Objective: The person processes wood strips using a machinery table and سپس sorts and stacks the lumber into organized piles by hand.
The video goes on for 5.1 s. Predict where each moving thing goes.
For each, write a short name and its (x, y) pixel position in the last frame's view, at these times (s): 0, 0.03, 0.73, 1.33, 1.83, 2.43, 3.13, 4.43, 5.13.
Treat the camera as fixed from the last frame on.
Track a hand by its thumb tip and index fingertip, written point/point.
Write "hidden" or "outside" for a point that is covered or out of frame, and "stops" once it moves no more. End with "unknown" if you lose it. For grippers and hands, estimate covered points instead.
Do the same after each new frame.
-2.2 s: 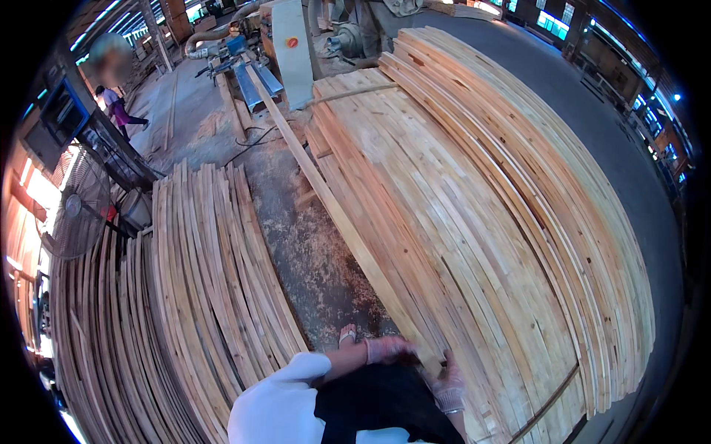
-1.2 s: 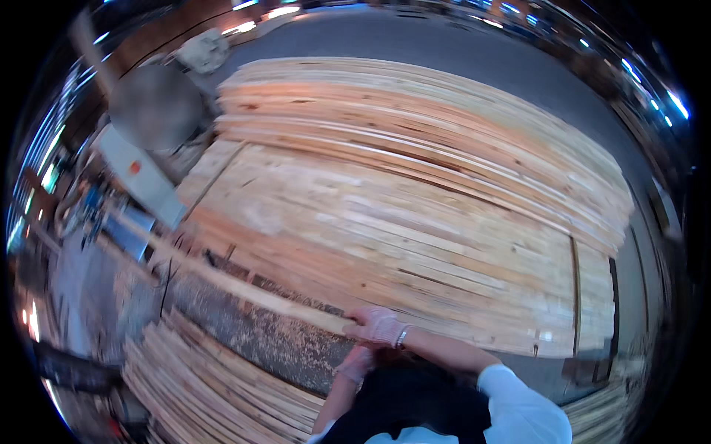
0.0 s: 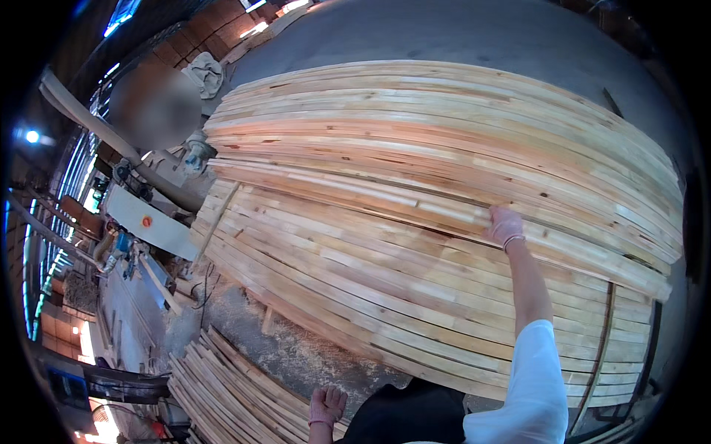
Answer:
long pale wood strip: (417, 205) (420, 214) (335, 298) (304, 344) (291, 390) (246, 387) (213, 358) (131, 284) (131, 284)
long pale wood strip: hidden hidden (355, 308) (355, 308) (355, 308) (355, 308) (355, 308) (289, 350) (256, 398)
left hand: (317, 389)/(325, 391) (320, 385)/(328, 387) (355, 365)/(365, 367) (352, 393)/(357, 394) (336, 400)/(343, 393) (289, 391)/(298, 387) (277, 391)/(303, 387) (358, 369)/(366, 370) (327, 398)/(333, 395)
right hand: (484, 237)/(493, 222) (483, 244)/(492, 229) (440, 375)/(446, 360) outside outside outside (289, 392)/(297, 380) outside outside

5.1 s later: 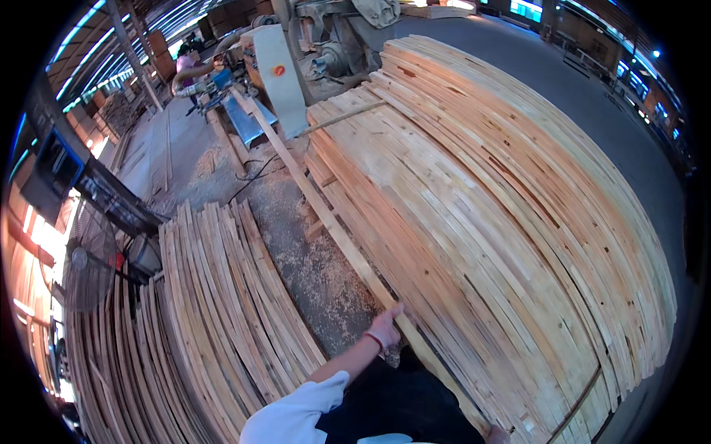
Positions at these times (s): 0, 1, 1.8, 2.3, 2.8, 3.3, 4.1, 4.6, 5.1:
long pale wood strip: (358, 261) (366, 264) (319, 190) (283, 137) (258, 99) (258, 99) hidden hidden hidden
long pale wood strip: hidden hidden (533, 224) (564, 248) (486, 212) (414, 226) (375, 276) (344, 242) (326, 191)
left hand: (401, 305)/(406, 306) (399, 310)/(406, 311) (406, 310)/(410, 312) (374, 249)/(380, 252) (422, 273)/(431, 280) (415, 282)/(436, 294) (456, 359)/(463, 363) (387, 281)/(393, 283) (373, 267)/(384, 275)
right hand: (480, 433)/(493, 430) (520, 440)/(519, 441) (399, 292)/(408, 281) (560, 293)/(561, 295) (537, 328)/(538, 330) (478, 417)/(477, 421) (457, 383)/(470, 369) (506, 436)/(508, 439) (443, 337)/(445, 345)

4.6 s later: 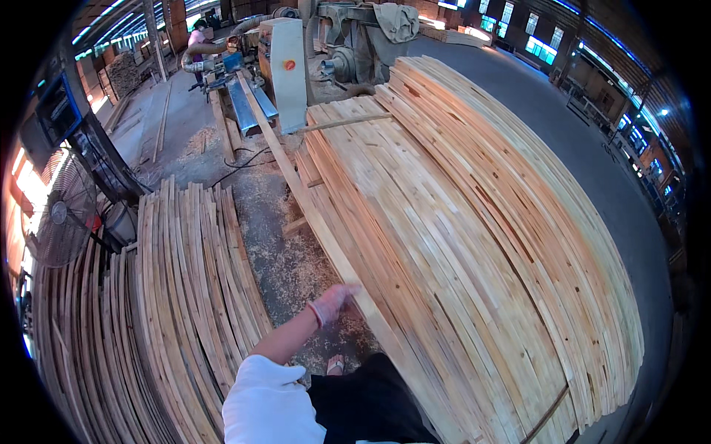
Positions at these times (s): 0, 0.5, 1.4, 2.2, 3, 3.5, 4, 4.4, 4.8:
long pale wood strip: (328, 242) (317, 191) (372, 147) (251, 84) (251, 84) hidden hidden hidden hidden
long pale wood strip: hidden hidden (551, 255) (497, 223) (389, 287) (474, 359) (370, 279) (298, 196) (282, 186)
left hand: (360, 287)/(365, 290) (348, 272)/(357, 281) (346, 257)/(356, 263) (426, 300)/(434, 310) (346, 286)/(373, 302) (415, 371)/(422, 375) (350, 289)/(356, 295) (343, 242)/(350, 246) (378, 315)/(386, 322)
right hand: outside (408, 348)/(409, 356) (533, 314)/(535, 312) (456, 385)/(449, 383) outside/(444, 443) (442, 418)/(457, 402) outside (483, 406)/(480, 400) (409, 322)/(408, 318)

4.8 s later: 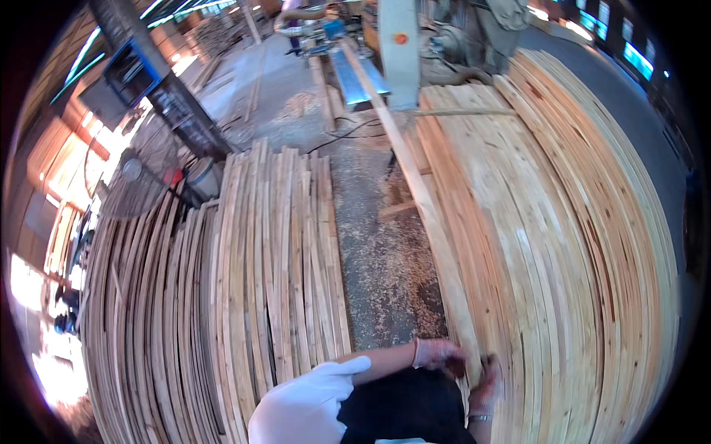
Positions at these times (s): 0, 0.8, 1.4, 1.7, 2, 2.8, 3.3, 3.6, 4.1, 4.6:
long pale wood strip: (428, 216) (670, 248) (670, 248) (670, 248) (670, 248) hidden hidden hidden hidden hidden
long pale wood strip: hidden (608, 328) (600, 343) (586, 343) (593, 314) (484, 299) (458, 330) (457, 344) (435, 219) (433, 208)
left hand: (468, 348)/(471, 356) (488, 277)/(490, 285) (485, 303)/(486, 309) (511, 316)/(508, 322) (517, 327)/(516, 334) (468, 328)/(475, 343) (460, 333)/(467, 341) (467, 416)/(468, 419) (443, 243)/(444, 245) (450, 333)/(453, 343)
right hand: (493, 365)/(493, 357) (595, 388)/(588, 383) (590, 381)/(588, 376) (559, 403)/(556, 395) (549, 442)/(563, 435) outside outside outside (475, 422)/(475, 426) (459, 334)/(472, 323)

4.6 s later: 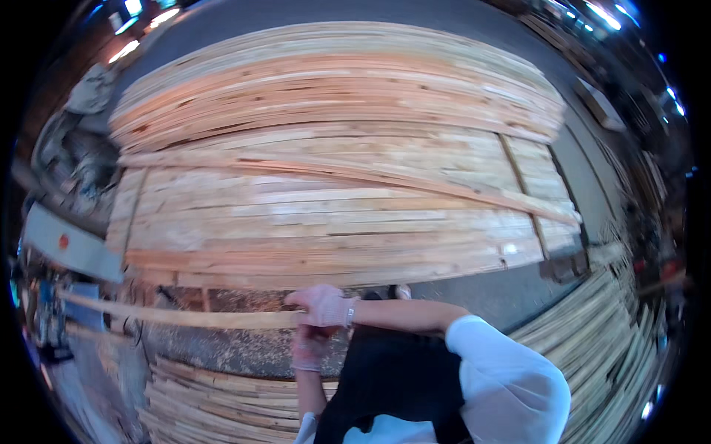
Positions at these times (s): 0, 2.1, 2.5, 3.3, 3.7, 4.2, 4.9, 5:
long pale wood strip: (178, 317) (56, 328) hidden hidden hidden hidden hidden hidden
long pale wood strip: (355, 173) (268, 331) (275, 344) (177, 327) (193, 310) (66, 293) stops
long pale wood strip: hidden (323, 167) (323, 167) (323, 167) (323, 167) (395, 194) (298, 255) (293, 260)
left hand: (304, 318)/(317, 314) (372, 307)/(374, 306) (397, 318)/(403, 315) (296, 324)/(309, 316) (322, 324)/(331, 319) (239, 329)/(248, 322) (334, 277)/(345, 273) (336, 284)/(345, 281)
right hand: (298, 319)/(292, 300) (455, 310)/(453, 293) (494, 286)/(496, 279) (345, 317)/(361, 311) (330, 304)/(330, 289) (475, 197)/(474, 197) (481, 341)/(480, 329) (487, 346)/(487, 334)

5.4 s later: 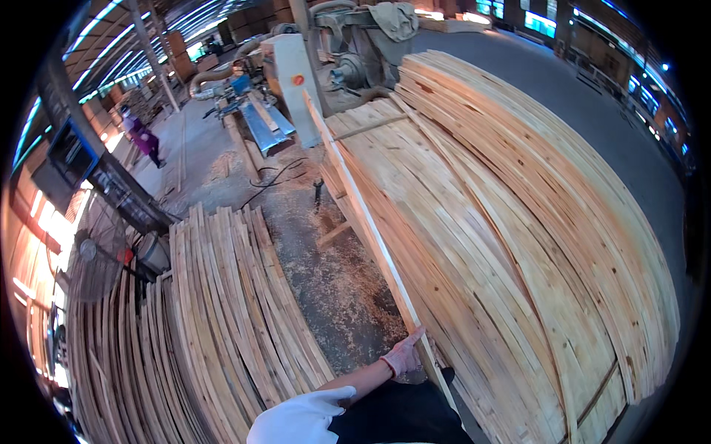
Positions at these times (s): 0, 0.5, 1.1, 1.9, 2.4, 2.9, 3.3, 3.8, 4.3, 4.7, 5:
long pale wood strip: (389, 272) (369, 281) (362, 260) (344, 228) (293, 180) (279, 128) (279, 128) (279, 128) hidden hidden hidden
long pale wood strip: (502, 239) (502, 239) (502, 239) (502, 239) (502, 239) (529, 265) (413, 235) (352, 268) (391, 324) (388, 325) (341, 248)
left hand: (420, 328)/(427, 336) (441, 368)/(446, 369) (429, 348)/(431, 355) (427, 356)/(436, 358) (360, 263)/(363, 272) (437, 289)/(444, 298) (445, 310)/(451, 319) (409, 318)/(415, 323) (443, 372)/(449, 373) (423, 353)/(428, 358) (374, 270)/(379, 274)
right hand: outside (466, 419)/(473, 413) (511, 436)/(513, 436) (422, 322)/(428, 325) (526, 358)/(534, 355) (525, 413)/(528, 409) (473, 424)/(479, 424) (470, 411)/(479, 409) (461, 414)/(472, 404) outside (499, 433)/(498, 435)

